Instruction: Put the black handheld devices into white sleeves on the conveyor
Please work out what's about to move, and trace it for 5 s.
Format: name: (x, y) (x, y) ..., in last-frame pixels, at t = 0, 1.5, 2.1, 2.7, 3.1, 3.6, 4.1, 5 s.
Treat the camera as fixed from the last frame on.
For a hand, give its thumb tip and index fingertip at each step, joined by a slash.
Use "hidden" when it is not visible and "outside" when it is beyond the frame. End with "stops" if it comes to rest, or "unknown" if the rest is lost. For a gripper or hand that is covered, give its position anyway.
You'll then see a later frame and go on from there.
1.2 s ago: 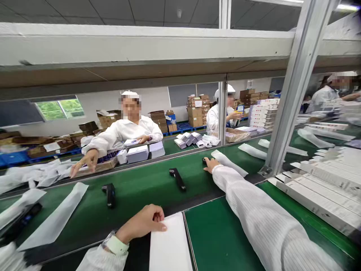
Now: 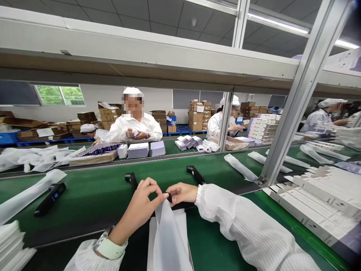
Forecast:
black handheld device: (196, 175) (196, 175) (218, 164) (210, 181) (212, 175) (178, 177) (177, 179) hidden
white foam sleeve: (169, 237) (192, 235) (259, 161) stops
white foam sleeve: hidden (171, 240) (171, 240) (169, 246) (164, 253) (166, 249) (170, 248) (172, 237)
left hand: (168, 193)/(161, 200) (167, 192)/(165, 200) (168, 207)/(162, 215) (168, 210)/(167, 215) (168, 214)/(166, 220) (170, 212)/(164, 213) (174, 206)/(164, 213) (169, 188)/(166, 194)
right hand: (170, 202)/(166, 201) (179, 189)/(176, 197) (216, 169)/(217, 161) (211, 180)/(214, 166) (211, 175)/(216, 161) (180, 169)/(185, 159) (178, 170)/(184, 159) (169, 205)/(168, 210)

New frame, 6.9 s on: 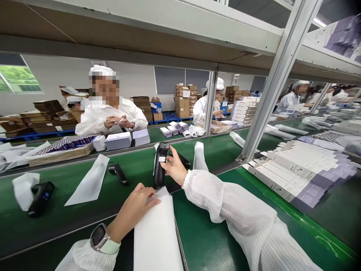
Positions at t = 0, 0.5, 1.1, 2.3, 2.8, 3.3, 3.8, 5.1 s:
black handheld device: (185, 161) (185, 161) (185, 161) (201, 136) (188, 153) (155, 173) hidden hidden
black handheld device: (119, 174) (119, 174) (119, 174) (119, 174) (119, 174) (119, 174) (119, 174) (164, 161)
white foam sleeve: (157, 232) (163, 228) (166, 227) (222, 144) stops
white foam sleeve: hidden hidden hidden (154, 227) (155, 235) (155, 236) (165, 232) (182, 153)
left hand: (160, 198)/(154, 201) (159, 193)/(151, 196) (158, 185)/(153, 192) (152, 199)/(153, 201) (153, 199)/(153, 200) (156, 201)/(152, 206) (150, 183)/(146, 189) (154, 199)/(152, 205)
right hand: (160, 163)/(168, 146) (158, 163)/(161, 152) (156, 162)/(159, 161) (202, 142)/(204, 132) (191, 150)/(196, 138) (155, 167)/(161, 152) (155, 202)/(157, 205) (162, 153)/(169, 142)

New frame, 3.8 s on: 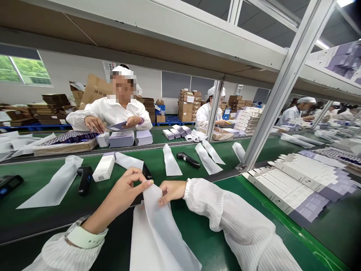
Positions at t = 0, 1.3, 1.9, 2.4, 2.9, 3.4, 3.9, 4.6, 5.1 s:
black handheld device: (188, 160) (166, 162) (159, 169) (149, 179) hidden hidden hidden hidden hidden
black handheld device: (147, 172) (147, 172) (147, 172) (147, 172) (147, 172) (180, 153) (202, 141) (158, 171) hidden
white foam sleeve: (166, 230) (189, 154) (189, 154) (189, 154) hidden hidden hidden hidden hidden
white foam sleeve: hidden (154, 232) (154, 233) (167, 224) (203, 141) (232, 145) stops
white foam sleeve: hidden hidden hidden hidden (152, 227) (151, 218) (149, 221) (148, 225) (155, 192)
left hand: (153, 181)/(148, 188) (155, 199)/(152, 204) (156, 200)/(152, 205) (152, 187)/(146, 194) (156, 197)/(154, 194) (153, 201)/(147, 207) (149, 200)/(148, 206) (153, 200)/(146, 206) (145, 183)/(145, 178)
right hand: (157, 201)/(157, 204) (166, 154)/(173, 144) (160, 163)/(168, 150) (153, 177)/(153, 179) (220, 125)/(214, 127) (196, 155)/(193, 152) (200, 139)/(205, 129) (154, 164)/(156, 156) (162, 161)/(161, 165)

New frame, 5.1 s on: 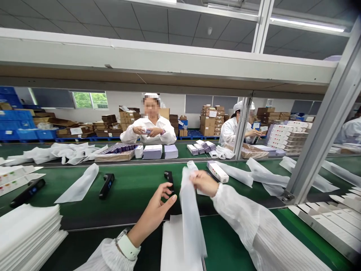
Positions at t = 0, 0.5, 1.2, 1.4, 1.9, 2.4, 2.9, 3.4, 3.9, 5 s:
black handheld device: hidden hidden (215, 187) (219, 173) (214, 188) (221, 177) (201, 177) hidden hidden hidden
black handheld device: (169, 179) (169, 179) (169, 179) (169, 179) (169, 179) (169, 179) (201, 175) (217, 173) (226, 171) (205, 184)
white foam sleeve: (191, 211) (212, 170) stops
white foam sleeve: hidden (176, 237) (180, 250) (185, 252) (206, 248) (186, 256) (192, 244) (195, 194) (252, 180) (252, 180)
white foam sleeve: hidden hidden hidden hidden hidden hidden hidden (178, 242) (178, 242) (178, 254)
left hand: (175, 198)/(174, 192) (181, 222)/(176, 221) (178, 217)/(179, 222) (179, 214)/(178, 220) (180, 211)/(174, 219) (177, 213)/(171, 221) (195, 210)/(186, 211) (181, 190)/(179, 183) (181, 221)/(175, 225) (182, 222)/(180, 225)
right hand: (190, 177)/(189, 181) (206, 167)/(205, 165) (214, 178)/(216, 165) (220, 176)/(227, 160) (218, 179)/(220, 167) (228, 171)/(232, 158) (203, 166)/(203, 157) (200, 163)/(196, 169) (224, 174)/(224, 166) (209, 179)/(214, 166)

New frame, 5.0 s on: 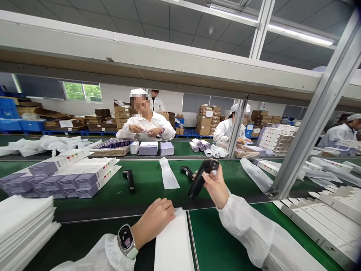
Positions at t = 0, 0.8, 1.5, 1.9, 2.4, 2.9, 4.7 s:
black handheld device: (201, 178) (179, 186) hidden hidden hidden hidden hidden
black handheld device: (187, 172) (187, 172) (187, 172) (187, 172) (225, 168) (218, 179) hidden
white foam sleeve: (173, 242) (174, 239) (189, 196) (209, 168) (209, 168) (209, 168) hidden
white foam sleeve: hidden hidden (171, 238) (174, 234) (174, 228) (174, 233) (229, 158)
left hand: (177, 215)/(174, 218) (177, 216)/(168, 219) (170, 184)/(170, 181) (171, 220)/(166, 217) (171, 212)/(169, 214) (174, 216)/(171, 219) (175, 200)/(172, 207)
right hand: (204, 175)/(209, 163) (178, 178)/(184, 165) (184, 170)/(181, 176) (200, 169)/(200, 161) (220, 176)/(223, 163) (219, 180)/(221, 167) (234, 146)/(225, 147)

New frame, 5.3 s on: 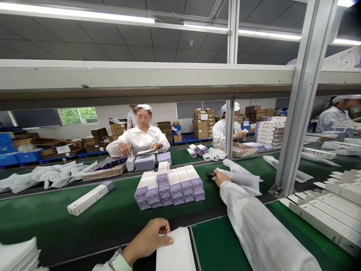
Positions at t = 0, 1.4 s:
black handheld device: (212, 175) (210, 193)
right hand: (213, 176)/(215, 171) (216, 190)/(221, 173)

